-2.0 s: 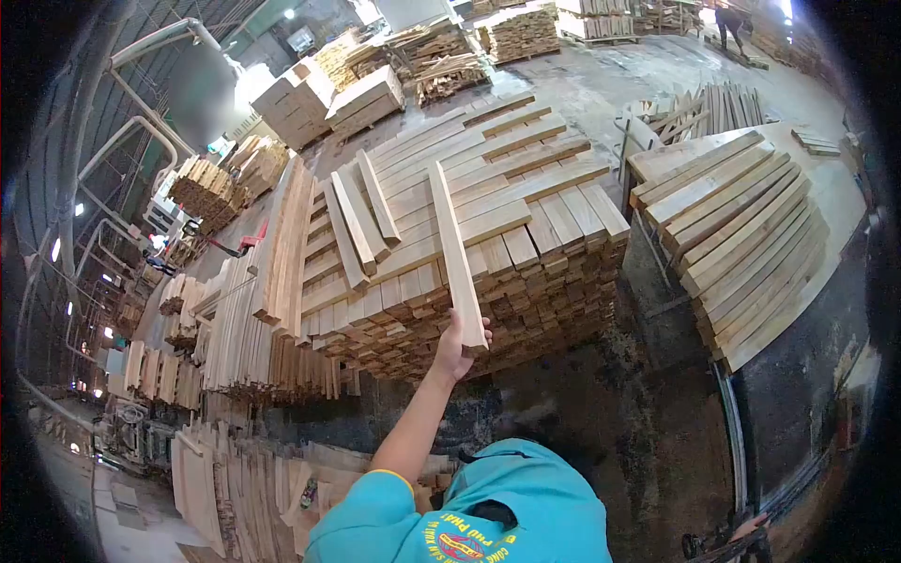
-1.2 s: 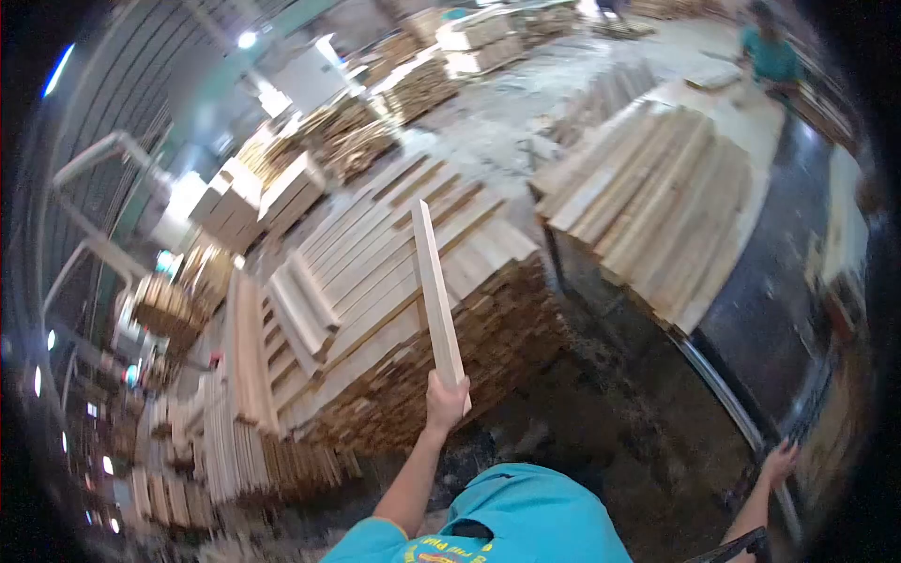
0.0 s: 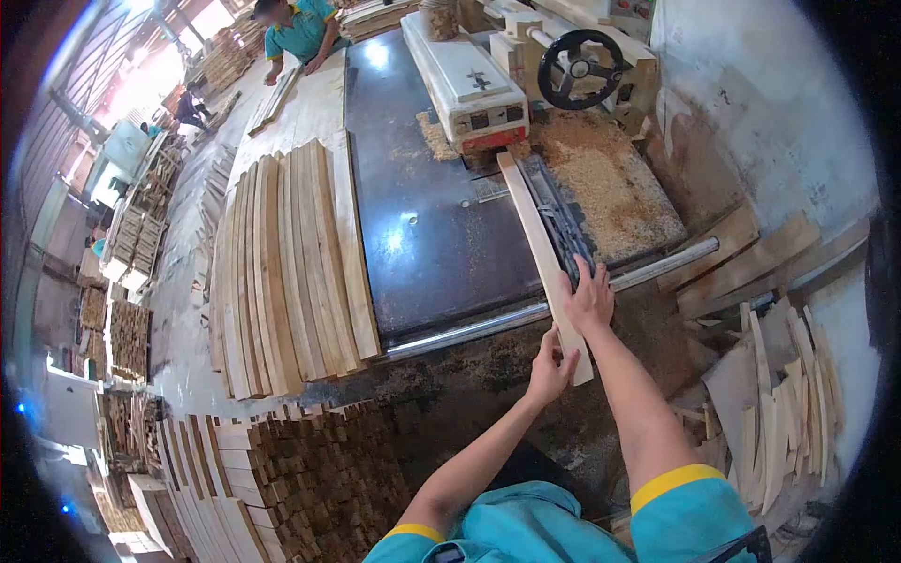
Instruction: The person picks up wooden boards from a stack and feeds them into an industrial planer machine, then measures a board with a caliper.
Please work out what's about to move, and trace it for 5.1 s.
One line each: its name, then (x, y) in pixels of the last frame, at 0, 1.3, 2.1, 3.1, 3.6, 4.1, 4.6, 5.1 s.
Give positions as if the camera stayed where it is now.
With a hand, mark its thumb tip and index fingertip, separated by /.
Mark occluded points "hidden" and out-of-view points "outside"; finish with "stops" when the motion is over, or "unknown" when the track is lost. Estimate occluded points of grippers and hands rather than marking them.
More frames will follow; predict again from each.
pale wooden board: (542, 260) (528, 197) (499, 173) hidden hidden hidden hidden hidden
left hand: (576, 351)/(555, 322) (555, 271)/(523, 221) (482, 433)/(480, 419) outside outside (246, 561)/outside outside outside
right hand: (563, 275)/(582, 254) (560, 273)/(582, 246) (568, 276)/(578, 253) (570, 245)/(580, 231) (575, 248)/(584, 234) (553, 268)/(560, 252) (565, 262)/(575, 253) (567, 253)/(578, 241)

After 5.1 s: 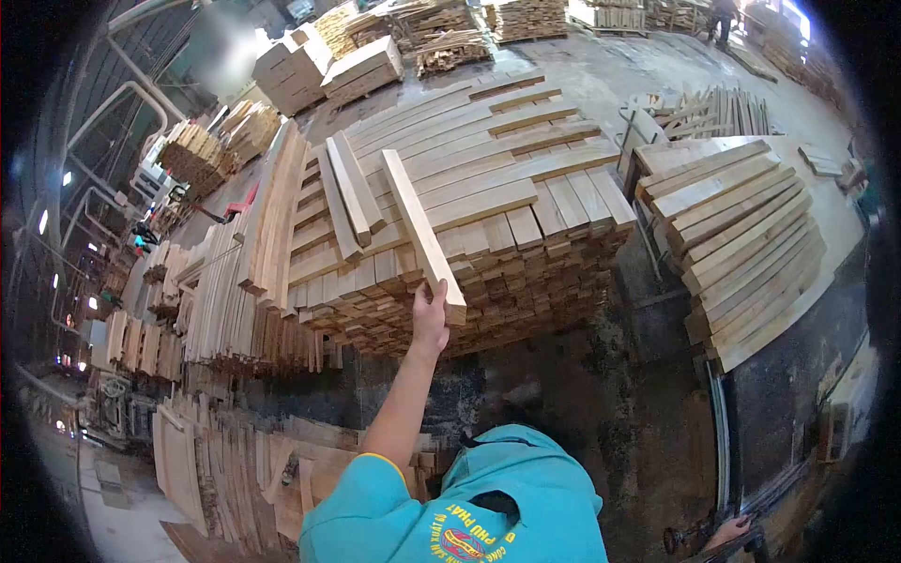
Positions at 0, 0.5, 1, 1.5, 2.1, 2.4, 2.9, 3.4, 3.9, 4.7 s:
pale wooden board: (421, 232) (538, 223) (762, 362) (768, 458) (770, 499) (770, 506) (778, 504) (793, 492) (805, 473) (819, 461)
left hand: (438, 281)/(440, 279) (512, 311)/(514, 292) (683, 424)/(687, 397) (701, 492)/(713, 471) (702, 527)/(727, 504) (703, 539)/(726, 516) (686, 554)/(731, 520) (728, 517)/(761, 497) (760, 499)/(790, 471) (615, 458)/(610, 452)

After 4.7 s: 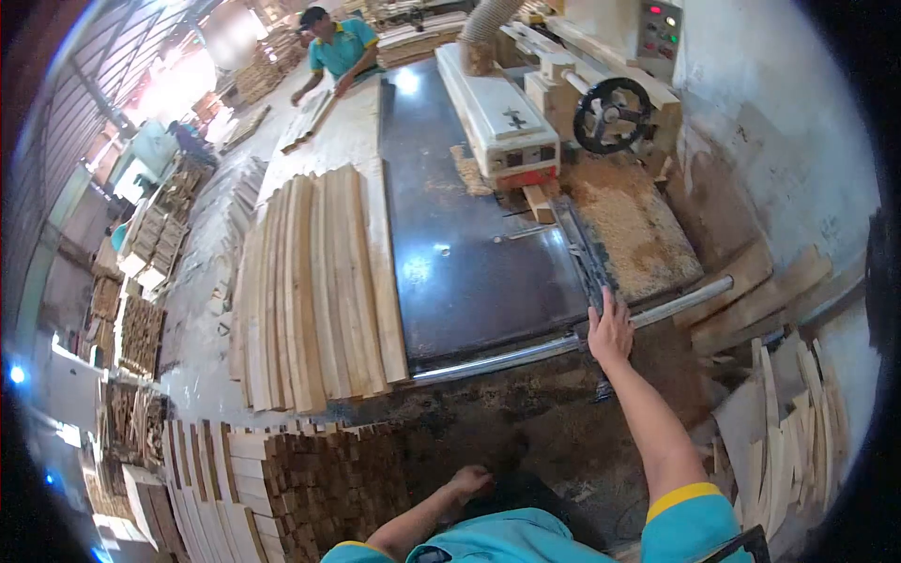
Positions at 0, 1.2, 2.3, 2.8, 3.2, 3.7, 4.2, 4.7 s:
pale wooden board: hidden outside hidden (264, 494) (435, 406) (468, 406) (460, 406) (459, 407)
left hand: (492, 473)/(489, 472) outside unknown

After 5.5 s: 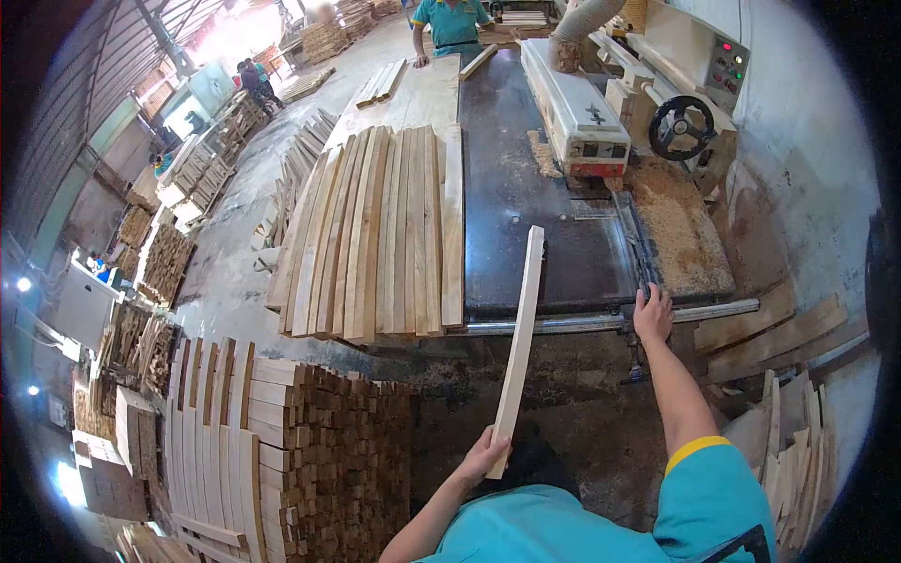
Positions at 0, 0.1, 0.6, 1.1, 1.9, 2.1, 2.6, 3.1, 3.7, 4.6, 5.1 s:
pale wooden board: (521, 352) (522, 351) (564, 314) (624, 277) (631, 272) (630, 262) (623, 230) (616, 208) hidden hidden hidden
left hand: (508, 436)/(508, 427) (509, 434)/(502, 419) (557, 407)/(548, 380) (626, 362)/(612, 336) (639, 388)/(631, 339) (639, 371)/(629, 323) (627, 305)/(616, 261) (629, 310)/(621, 270) (370, 417)/(364, 407) (239, 541)/(239, 555) unknown

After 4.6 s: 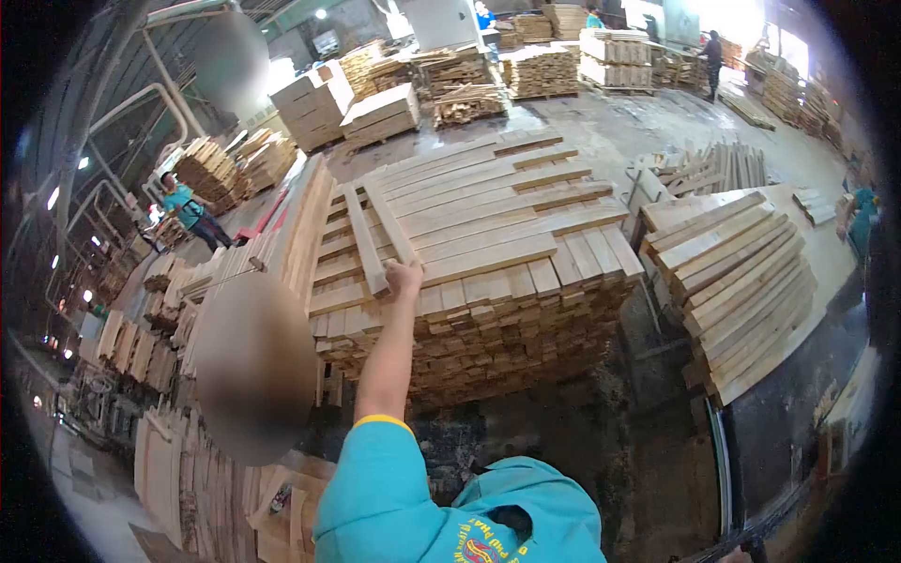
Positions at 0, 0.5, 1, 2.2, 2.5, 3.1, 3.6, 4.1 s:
pale wooden board: (391, 225) hidden hidden (617, 299) (733, 430) (758, 508) (767, 519) (769, 518)

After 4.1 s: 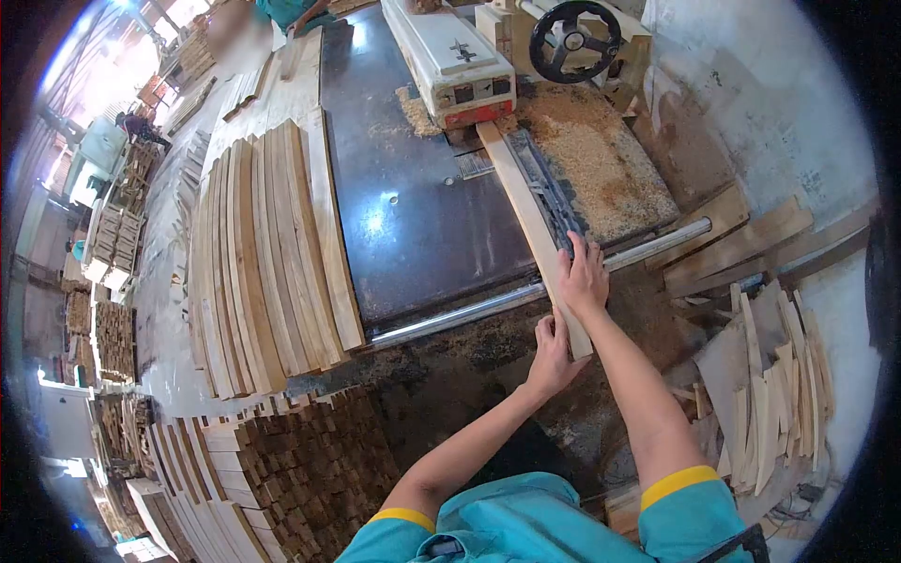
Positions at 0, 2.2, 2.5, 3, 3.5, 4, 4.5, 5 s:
pale wooden board: outside outside outside outside (289, 548) (297, 455) (426, 348) (458, 316)
left hand: (586, 355)/(555, 303) (294, 552)/(293, 549) outside outside unknown

